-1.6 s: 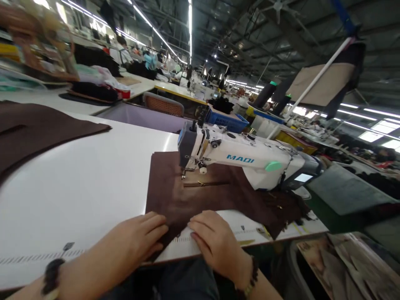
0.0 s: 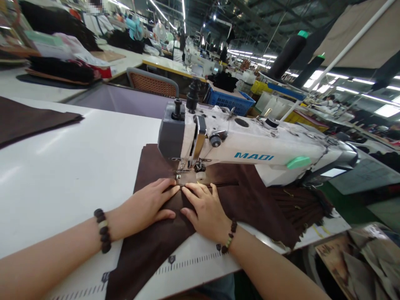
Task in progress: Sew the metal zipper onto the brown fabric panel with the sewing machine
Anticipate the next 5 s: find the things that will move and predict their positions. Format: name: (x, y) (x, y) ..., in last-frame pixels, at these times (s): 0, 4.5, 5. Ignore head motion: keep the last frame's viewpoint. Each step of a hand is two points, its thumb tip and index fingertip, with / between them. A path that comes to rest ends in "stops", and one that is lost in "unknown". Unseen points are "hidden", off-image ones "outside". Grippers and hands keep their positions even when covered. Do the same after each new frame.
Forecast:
left hand: (174, 212)/(180, 190) (179, 202)/(180, 182) (179, 202)/(179, 181)

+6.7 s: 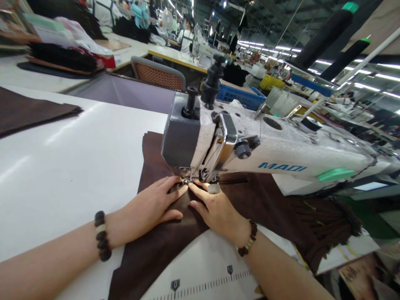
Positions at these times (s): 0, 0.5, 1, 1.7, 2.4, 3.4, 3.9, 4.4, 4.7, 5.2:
brown fabric panel with metal zipper: (197, 208) (194, 211) (193, 212) (195, 211) (194, 209) (193, 208) (192, 207) (195, 201) (197, 245) (194, 246)
left hand: (184, 214)/(184, 192) (182, 214)/(188, 191) (185, 213)/(190, 191) (183, 212)/(193, 190) (181, 213)/(183, 197) (183, 208)/(187, 191) (184, 206)/(187, 190) (176, 198)/(181, 191) (181, 209)/(184, 199) (181, 227)/(188, 200)
right hand: (191, 202)/(187, 185) (192, 202)/(187, 186) (192, 201)/(187, 185) (192, 202)/(187, 186) (191, 201)/(187, 183) (191, 196)/(187, 183) (190, 194)/(187, 184) (203, 208)/(207, 192) (200, 205)/(193, 194) (195, 204)/(189, 188)

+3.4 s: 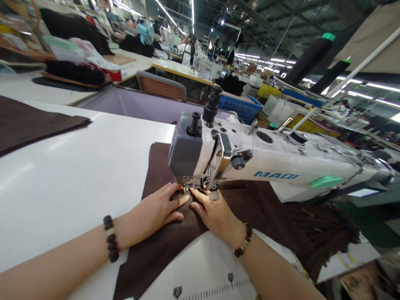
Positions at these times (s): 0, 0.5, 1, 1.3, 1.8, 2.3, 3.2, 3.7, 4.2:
brown fabric panel with metal zipper: (195, 215) (194, 214) (197, 208) (199, 251) (196, 253) (192, 250) (198, 268) outside hidden
left hand: (185, 215)/(189, 199) (186, 213)/(189, 197) (179, 204)/(183, 198) (184, 215)/(186, 206) (183, 234)/(190, 207) (180, 236)/(191, 212) outside/(184, 276) outside outside
right hand: (193, 203)/(189, 190) (192, 201)/(189, 192) (205, 215)/(208, 199) (202, 212)/(195, 201) (196, 211)/(191, 195) (194, 212)/(189, 196) (216, 225)/(200, 211) outside unknown

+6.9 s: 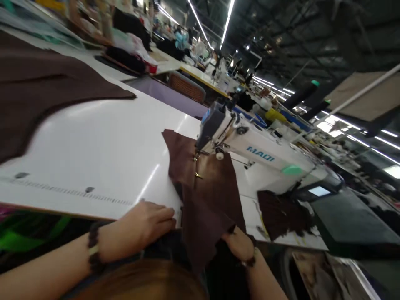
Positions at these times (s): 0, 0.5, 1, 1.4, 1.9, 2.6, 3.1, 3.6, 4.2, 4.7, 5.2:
brown fabric panel with metal zipper: hidden (203, 206) (198, 202) (192, 204) (193, 203) (194, 195) (194, 187) (196, 185) (196, 185) (196, 183) (197, 175)

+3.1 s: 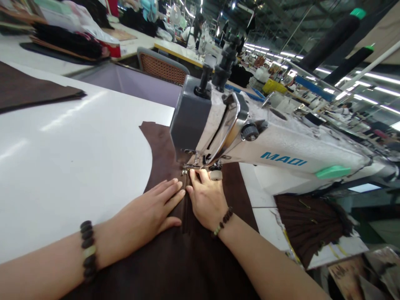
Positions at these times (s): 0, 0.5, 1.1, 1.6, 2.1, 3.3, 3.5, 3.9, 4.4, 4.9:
brown fabric panel with metal zipper: (188, 215) (188, 217) (188, 218) (189, 211) (189, 197) (189, 185) (190, 185) (189, 183) stops
left hand: (181, 223)/(185, 192) (183, 230)/(184, 201) (177, 260)/(185, 229) (180, 250)/(185, 223) (180, 221)/(188, 204) unknown
right hand: (188, 186)/(190, 171) (191, 201)/(191, 182) unknown

